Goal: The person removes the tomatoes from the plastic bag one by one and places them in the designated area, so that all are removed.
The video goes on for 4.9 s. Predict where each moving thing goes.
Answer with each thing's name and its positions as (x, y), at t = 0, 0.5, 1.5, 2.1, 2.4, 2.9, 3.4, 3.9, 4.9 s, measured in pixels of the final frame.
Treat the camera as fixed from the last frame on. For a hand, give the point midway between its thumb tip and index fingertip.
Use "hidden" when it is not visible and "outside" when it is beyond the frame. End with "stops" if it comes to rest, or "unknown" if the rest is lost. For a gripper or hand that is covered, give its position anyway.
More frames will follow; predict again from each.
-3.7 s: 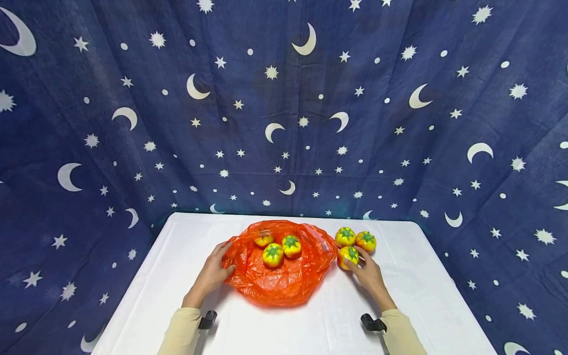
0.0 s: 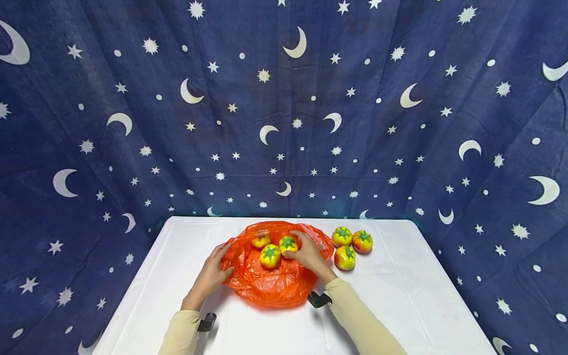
yellow-red tomato: (288, 247) (287, 247) (288, 247) (286, 246) (285, 248) (289, 248) (298, 246) (312, 247) (335, 249)
right hand: (289, 243) (286, 243) (289, 247) (285, 246) (284, 247) (289, 247) (299, 246) (313, 247) (336, 250)

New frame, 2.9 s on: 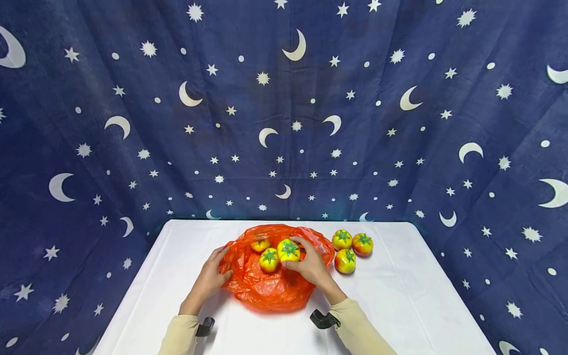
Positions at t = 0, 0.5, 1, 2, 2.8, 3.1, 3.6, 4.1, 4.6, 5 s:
yellow-red tomato: (288, 251) (298, 250) (312, 250) (335, 252) (351, 252) (358, 253) (366, 258) (367, 262) stops
right hand: (289, 251) (299, 250) (313, 251) (336, 253) (354, 251) (361, 252) (369, 255) (372, 260) stops

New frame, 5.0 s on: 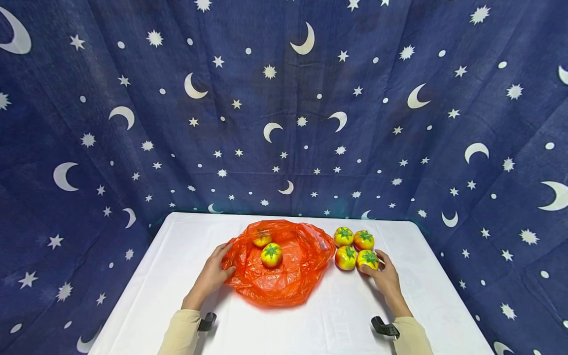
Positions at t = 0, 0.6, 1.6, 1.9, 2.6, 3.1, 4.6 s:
right hand: (373, 259) (375, 247) (348, 248) (334, 253) (314, 257) (311, 259) (295, 253)

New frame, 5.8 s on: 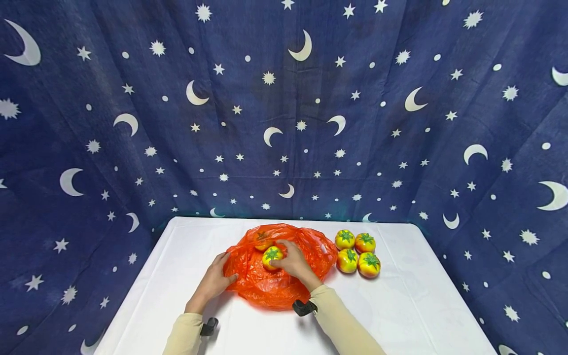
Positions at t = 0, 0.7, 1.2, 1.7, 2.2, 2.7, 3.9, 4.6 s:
yellow-red tomato: (272, 258) (273, 257) (274, 256) (276, 252) (282, 248) (293, 245) (327, 257) (342, 266)
right hand: (274, 254) (272, 257) (272, 256) (273, 252) (281, 248) (292, 244) (328, 258) (343, 266)

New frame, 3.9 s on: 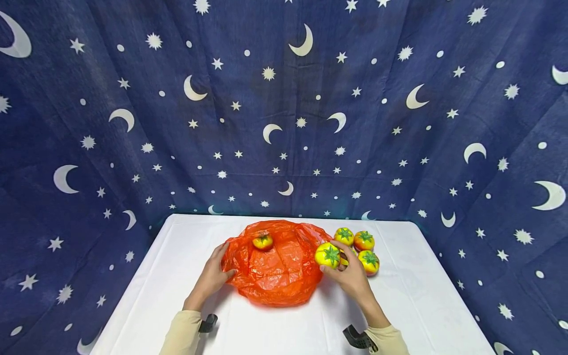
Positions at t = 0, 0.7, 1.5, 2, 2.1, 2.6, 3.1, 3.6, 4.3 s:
yellow-red tomato: (328, 256) (342, 265) (344, 278) (345, 280) stops
right hand: (328, 256) (343, 265) (345, 277) (346, 279) (346, 279) (349, 277) (351, 269) (328, 267) (297, 259)

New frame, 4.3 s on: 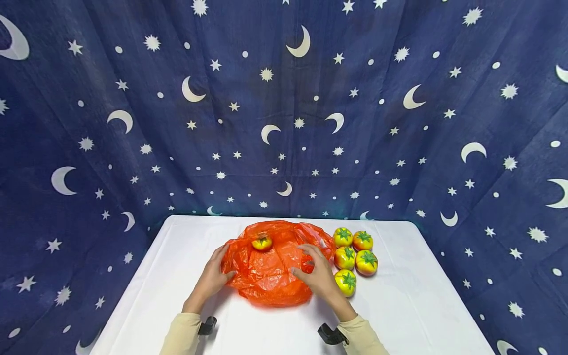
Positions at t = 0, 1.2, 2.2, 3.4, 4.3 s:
right hand: (296, 259) (273, 242) (265, 239) (262, 243) (263, 247)

